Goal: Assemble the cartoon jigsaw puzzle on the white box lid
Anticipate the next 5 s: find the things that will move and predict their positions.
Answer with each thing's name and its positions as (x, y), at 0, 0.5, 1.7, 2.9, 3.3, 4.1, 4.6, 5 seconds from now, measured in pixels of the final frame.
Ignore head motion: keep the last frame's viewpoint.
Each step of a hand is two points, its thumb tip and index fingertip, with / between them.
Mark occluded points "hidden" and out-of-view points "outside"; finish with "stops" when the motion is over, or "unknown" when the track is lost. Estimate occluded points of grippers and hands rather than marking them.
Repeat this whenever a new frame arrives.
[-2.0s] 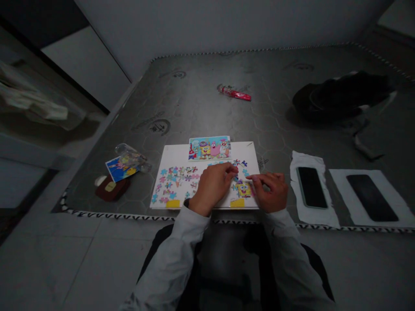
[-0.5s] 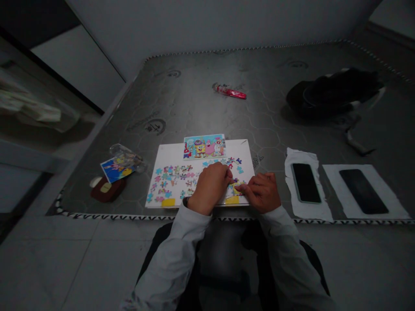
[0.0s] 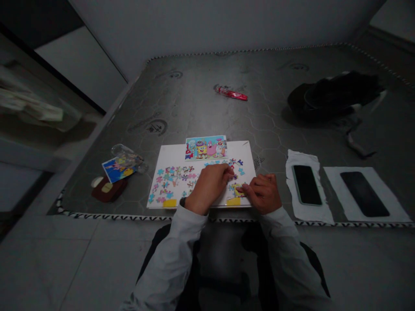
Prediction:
small blue and pink jigsaw piece: (233, 177) (223, 174) (233, 180) stops
left hand: (230, 175)/(233, 176) (224, 172)/(223, 171) (230, 177)/(234, 178) stops

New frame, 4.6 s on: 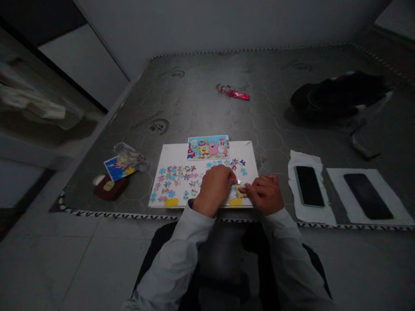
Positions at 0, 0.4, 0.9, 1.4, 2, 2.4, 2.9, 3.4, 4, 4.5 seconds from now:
small blue and pink jigsaw piece: (236, 181) (238, 181) (239, 180) (237, 179) (236, 181) (226, 182) (230, 176) (229, 174) (232, 177) (233, 180)
left hand: (235, 180)/(234, 181) (238, 180)/(234, 181) (237, 176)/(236, 175) (238, 175)/(237, 175) (237, 179)/(234, 180) (224, 179)/(223, 181) (219, 187)/(225, 190) (228, 177)/(229, 173) (232, 179)/(233, 173) (232, 180)/(231, 179)

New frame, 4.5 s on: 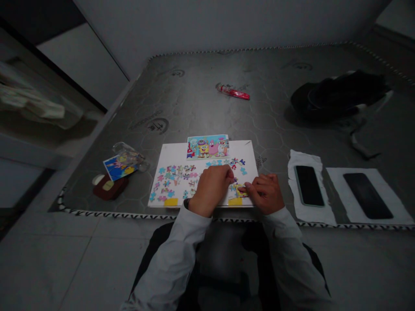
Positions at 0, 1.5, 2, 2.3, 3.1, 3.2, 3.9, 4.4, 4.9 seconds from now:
left hand: (232, 180)/(231, 179) (232, 176)/(233, 178) (234, 182)/(232, 179) (235, 182)/(233, 181) (234, 182)/(233, 180) (233, 181)/(233, 180) (225, 178)/(226, 175) (220, 195)/(221, 186) (225, 185)/(227, 184)

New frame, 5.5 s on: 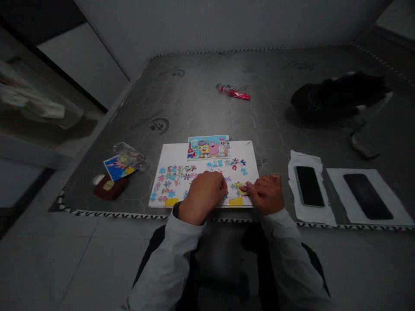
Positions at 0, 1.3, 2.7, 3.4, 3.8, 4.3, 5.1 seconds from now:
small blue and pink jigsaw piece: (228, 179) (228, 179) (228, 179) (228, 179) (227, 179) (220, 174) (220, 172)
left hand: (224, 190)/(225, 190) (196, 179)/(195, 178) (214, 193)/(216, 193) (216, 186)/(210, 180) (224, 181)/(222, 177) (217, 180)/(215, 179) (187, 165)/(189, 161)
right hand: (245, 184)/(242, 191) (259, 177)/(253, 184) stops

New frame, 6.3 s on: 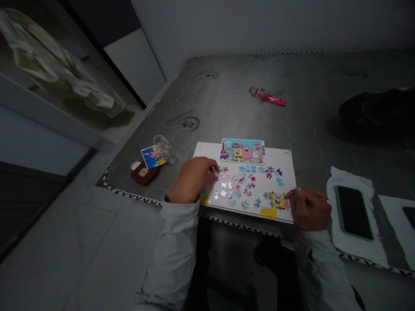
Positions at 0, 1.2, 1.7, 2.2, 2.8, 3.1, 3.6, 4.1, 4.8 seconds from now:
small dark purple jigsaw piece: (215, 173) (252, 176) (280, 191) (276, 189) stops
left hand: (215, 177)/(218, 171) (256, 183)/(258, 180) (282, 190)/(278, 187) (276, 186)/(275, 186) (274, 186)/(269, 186) (274, 185)/(271, 186) stops
right hand: (296, 191)/(288, 197) (296, 190)/(287, 198) (295, 190)/(287, 199) (287, 197)/(276, 201) (286, 195)/(276, 200) (286, 195)/(276, 200) (285, 195)/(276, 199) (282, 194)/(280, 203) (283, 191)/(280, 201)

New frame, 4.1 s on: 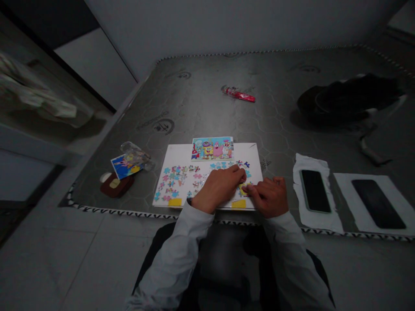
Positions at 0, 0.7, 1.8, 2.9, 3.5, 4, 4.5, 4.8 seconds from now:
left hand: (240, 180)/(242, 179) (240, 179)/(241, 178) (239, 178)/(239, 178) (236, 181)/(236, 180) (237, 187)/(236, 187) (234, 178)/(238, 175) (234, 180)/(237, 176) (238, 176)/(243, 175)
right hand: (247, 185)/(249, 194) (248, 182)/(249, 192) (249, 184)/(246, 192) (253, 184)/(242, 188) (253, 184)/(248, 193) (256, 184)/(247, 190) (250, 185)/(243, 192) (250, 185)/(243, 191)

